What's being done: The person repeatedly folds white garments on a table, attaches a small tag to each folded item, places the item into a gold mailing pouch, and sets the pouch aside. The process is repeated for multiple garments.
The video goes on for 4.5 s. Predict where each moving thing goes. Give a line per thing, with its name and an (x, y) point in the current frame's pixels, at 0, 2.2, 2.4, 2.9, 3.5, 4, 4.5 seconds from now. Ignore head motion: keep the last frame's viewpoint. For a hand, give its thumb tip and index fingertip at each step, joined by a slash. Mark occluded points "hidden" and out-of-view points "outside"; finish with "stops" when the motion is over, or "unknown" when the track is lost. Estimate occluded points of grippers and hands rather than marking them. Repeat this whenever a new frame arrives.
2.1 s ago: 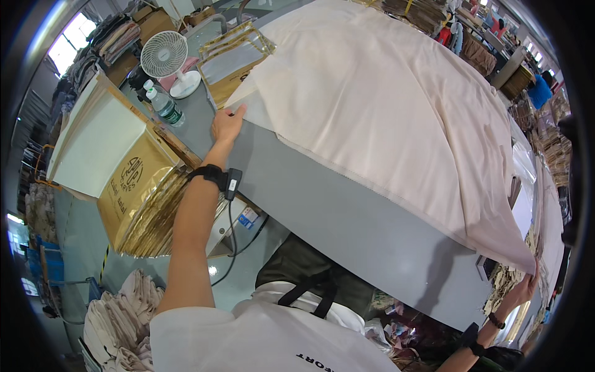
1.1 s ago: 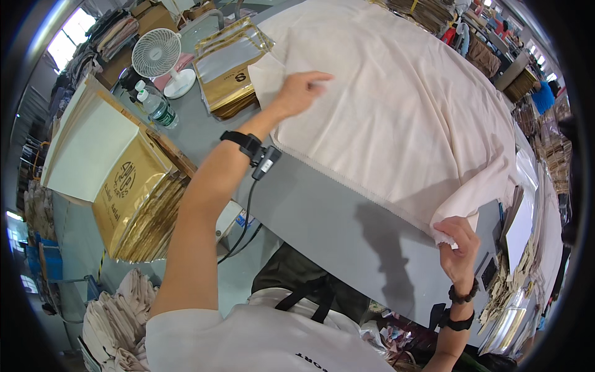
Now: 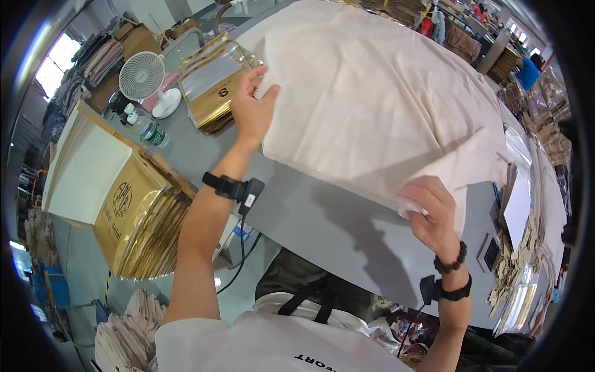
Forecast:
cream-white cloth garment: (372, 116) (486, 170) (463, 196) (408, 159) (371, 204) (368, 194) (364, 189)
left hand: (276, 88)/(264, 72) (315, 136)/(322, 125) (148, 27)/(163, 11) outside (190, 202)/(200, 201) (266, 127)/(263, 119) (309, 88)/(297, 86)

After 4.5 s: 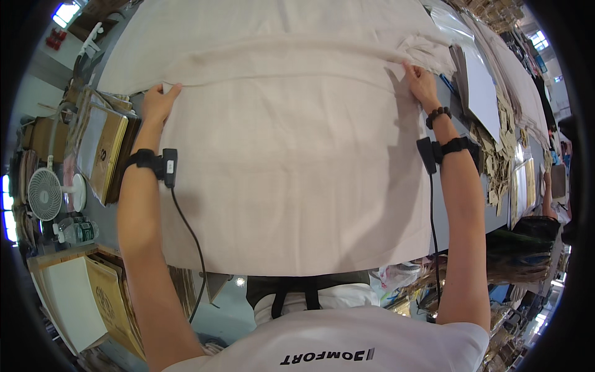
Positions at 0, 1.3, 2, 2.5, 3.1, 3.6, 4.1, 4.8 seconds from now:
cream-white cloth garment: (293, 149) (293, 167) (298, 209) (304, 174) (300, 175) (300, 175) (300, 175) (315, 156)
white paper insert sheet: (481, 93) (481, 93) (481, 93) (481, 93) (481, 93) (479, 92) (394, 74) (252, 185)
left hand: (178, 86)/(168, 90) (137, 95)/(138, 99) (182, 222)/(174, 203) (191, 202)/(179, 177) (177, 218)/(169, 217) (175, 220)/(170, 221) (175, 212)/(175, 216) (179, 209)/(180, 209)
right hand: (403, 67)/(410, 72) (435, 75)/(436, 76) (416, 198)/(420, 179) (407, 172)/(408, 155) (456, 129)/(458, 125) (469, 97)/(468, 98) (425, 128)/(412, 117) (283, 240)/(279, 234)

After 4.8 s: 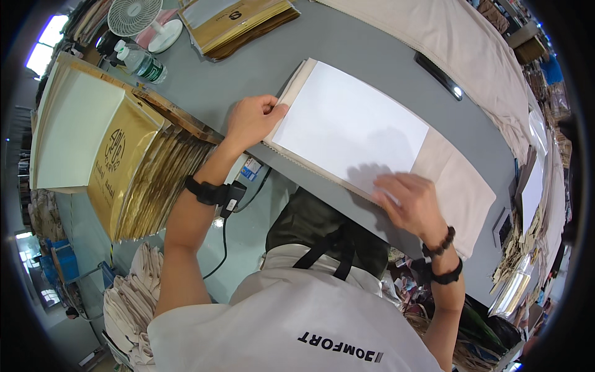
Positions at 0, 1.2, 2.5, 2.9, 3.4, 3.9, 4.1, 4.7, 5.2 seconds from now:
cream-white cloth garment: (390, 153) (399, 166) (367, 141) (372, 137) (366, 152) stops
small yellow hang tag with string: hidden hidden hidden hidden hidden hidden hidden (498, 270) (507, 205)
left hand: (284, 108)/(279, 110) (324, 112)/(331, 84) (328, 130)/(337, 98) (330, 132)/(336, 97) (286, 127)/(292, 117) (321, 135)/(338, 108) (336, 143)/(355, 117) (350, 153)/(368, 128) (356, 151)/(369, 126)
right hand: (379, 191)/(381, 183) (475, 229)/(482, 232) (352, 89)/(357, 83) (337, 89)/(333, 79) (328, 103)/(327, 81) (402, 151)/(415, 129) (454, 179)/(462, 165) (496, 269)/(492, 273) (506, 220)/(508, 211)

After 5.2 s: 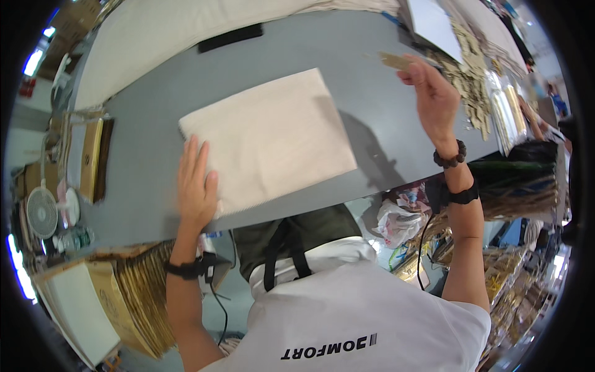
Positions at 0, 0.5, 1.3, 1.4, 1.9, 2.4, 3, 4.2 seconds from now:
small yellow hang tag with string: (395, 61) (303, 133) (303, 133) (303, 133) (303, 133) (303, 133) (303, 133) (271, 156)
small safety pin: hidden hidden hidden (432, 76) (336, 126) (266, 189) (262, 185) (229, 183)
left hand: (212, 172)/(205, 144) (192, 172)/(188, 150) (191, 173)/(190, 158) (190, 173)/(189, 159) (244, 194)/(245, 185) (260, 194)/(260, 192) (257, 188)/(255, 188) (224, 188)/(226, 188)
right hand: (410, 74)/(405, 64) (410, 81)/(409, 74) (431, 78)/(432, 76) (432, 78)/(432, 76) (350, 132)/(345, 125) (275, 192)/(272, 185) (269, 188)/(264, 179) (247, 182)/(235, 180)

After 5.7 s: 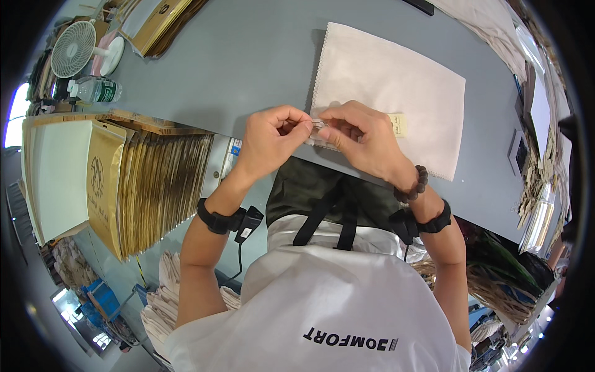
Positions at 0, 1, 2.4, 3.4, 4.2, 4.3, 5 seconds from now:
cream-white cloth garment: (390, 100) (387, 97) (432, 98) (395, 122) (395, 102) (396, 103) (395, 123)
small yellow hang tag with string: (395, 125) (389, 126) (389, 126) (389, 126) (374, 122) (372, 122) (371, 131)
gold pouch with clear window: (153, 14) (153, 14) (265, 24) (301, 14) (298, 22) (300, 23) (283, 81)
left hand: (308, 125)/(309, 125) (273, 98)/(272, 97) (280, 85)/(275, 82) (328, 71)/(319, 68) (308, 96)/(303, 88) (307, 100)/(303, 91) (350, 38)/(341, 38)
right hand: (327, 132)/(325, 122) (321, 143)/(315, 131) (292, 113)/(295, 86) (344, 64)/(355, 53) (319, 101)/(329, 61) (319, 103)/(328, 59) (324, 138)/(317, 108)

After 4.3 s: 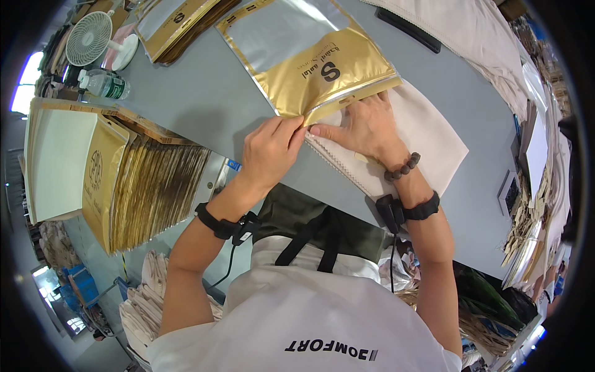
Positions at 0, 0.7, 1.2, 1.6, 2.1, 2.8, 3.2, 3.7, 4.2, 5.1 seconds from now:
cream-white cloth garment: (389, 141) (387, 160) (384, 178) (385, 179) (384, 181) (380, 162) (386, 143) (375, 130) (334, 68) (335, 116)
small yellow hang tag with string: (363, 157) (361, 166) (360, 171) (362, 173) (362, 173) (363, 144) (378, 117) (374, 102) (316, 43) (335, 84)
gold pouch with clear window: (307, 51) (284, 106) (345, 80) (345, 79) (348, 87) (353, 65) (370, 49) (356, 41) (334, 71) (331, 128)
left hand: (304, 130)/(300, 121) (354, 71)/(345, 69) (330, 128)/(339, 102) (330, 135)/(339, 109) (318, 137)/(326, 121) (347, 192)/(348, 177) (341, 148)/(335, 147) (352, 140)/(351, 128) (356, 176)/(348, 158) (285, 150)/(302, 133)
right hand: (314, 133)/(330, 91) (316, 167)/(313, 137) (335, 141)/(335, 114) (367, 133)/(367, 114) (393, 240)/(388, 214) (398, 209)/(397, 184) (406, 201)/(410, 163) (397, 183)/(393, 143) (351, 125)/(349, 105) (370, 224)/(372, 232)

